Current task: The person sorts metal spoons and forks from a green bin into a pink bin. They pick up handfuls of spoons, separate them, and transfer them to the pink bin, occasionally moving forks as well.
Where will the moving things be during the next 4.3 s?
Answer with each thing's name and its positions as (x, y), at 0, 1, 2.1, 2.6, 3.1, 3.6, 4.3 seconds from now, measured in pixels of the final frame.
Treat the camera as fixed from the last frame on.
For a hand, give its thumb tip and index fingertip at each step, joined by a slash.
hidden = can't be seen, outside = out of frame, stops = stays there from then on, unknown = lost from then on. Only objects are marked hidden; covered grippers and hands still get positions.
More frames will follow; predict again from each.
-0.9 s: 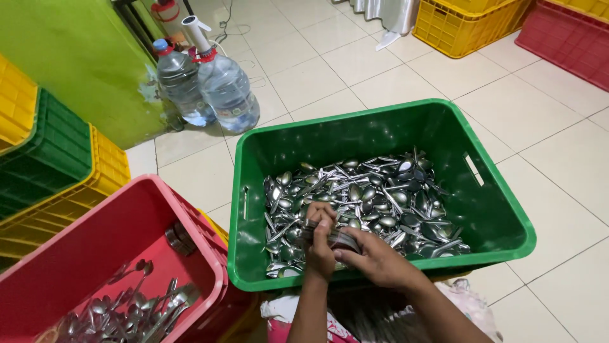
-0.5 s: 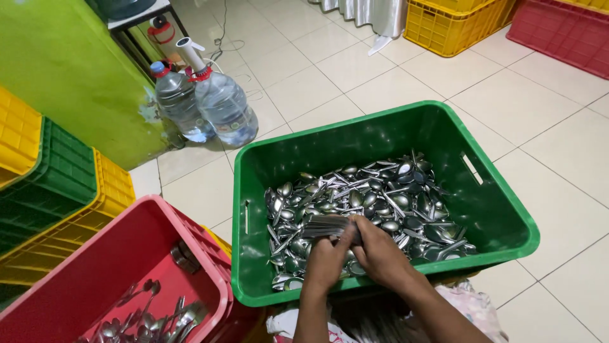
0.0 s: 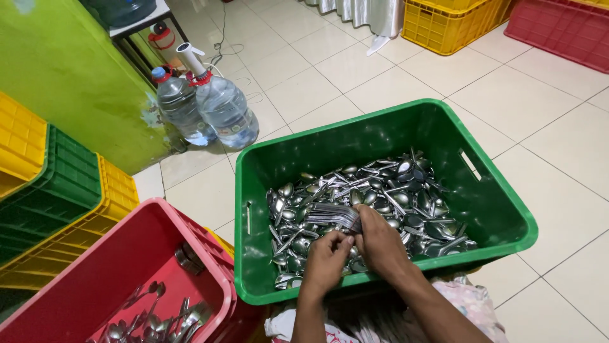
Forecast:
stack of metal spoons: (334, 216) (326, 244) (336, 253) (341, 223) (310, 225) (325, 230) (346, 238)
left hand: (348, 241)/(349, 249) (302, 220)/(306, 241) (313, 215)/(315, 244) (360, 219)/(359, 229) (318, 217)/(324, 229) (339, 224)/(339, 226) (348, 255)/(349, 243)
right hand: (358, 236)/(356, 210) (352, 261)/(340, 233) (341, 277)/(334, 246) (349, 253)/(350, 252) (358, 241)/(338, 220) (340, 226)/(343, 224) (353, 228)/(357, 231)

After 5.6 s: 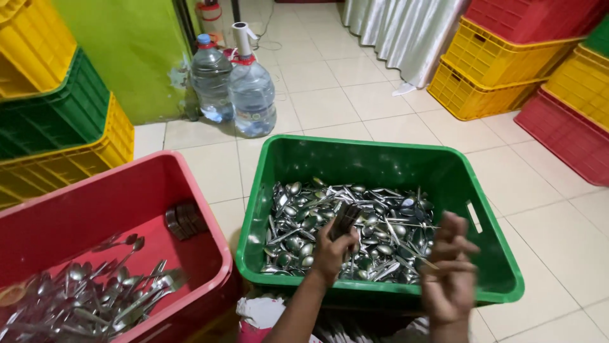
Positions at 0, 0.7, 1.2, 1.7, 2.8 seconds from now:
stack of metal spoons: (343, 223) (368, 259) (330, 224) (298, 209) (314, 231)
yellow rubber band: (428, 264) (397, 236) (332, 227) hidden hidden
left hand: (354, 237)/(354, 226) (361, 267)/(360, 254) (339, 240)/(337, 232) (310, 218)/(306, 213) (322, 242)/(321, 231)
right hand: (465, 236)/(468, 216) (383, 250)/(384, 215) (388, 286)/(374, 292) (370, 342)/outside (331, 252)/(328, 240)

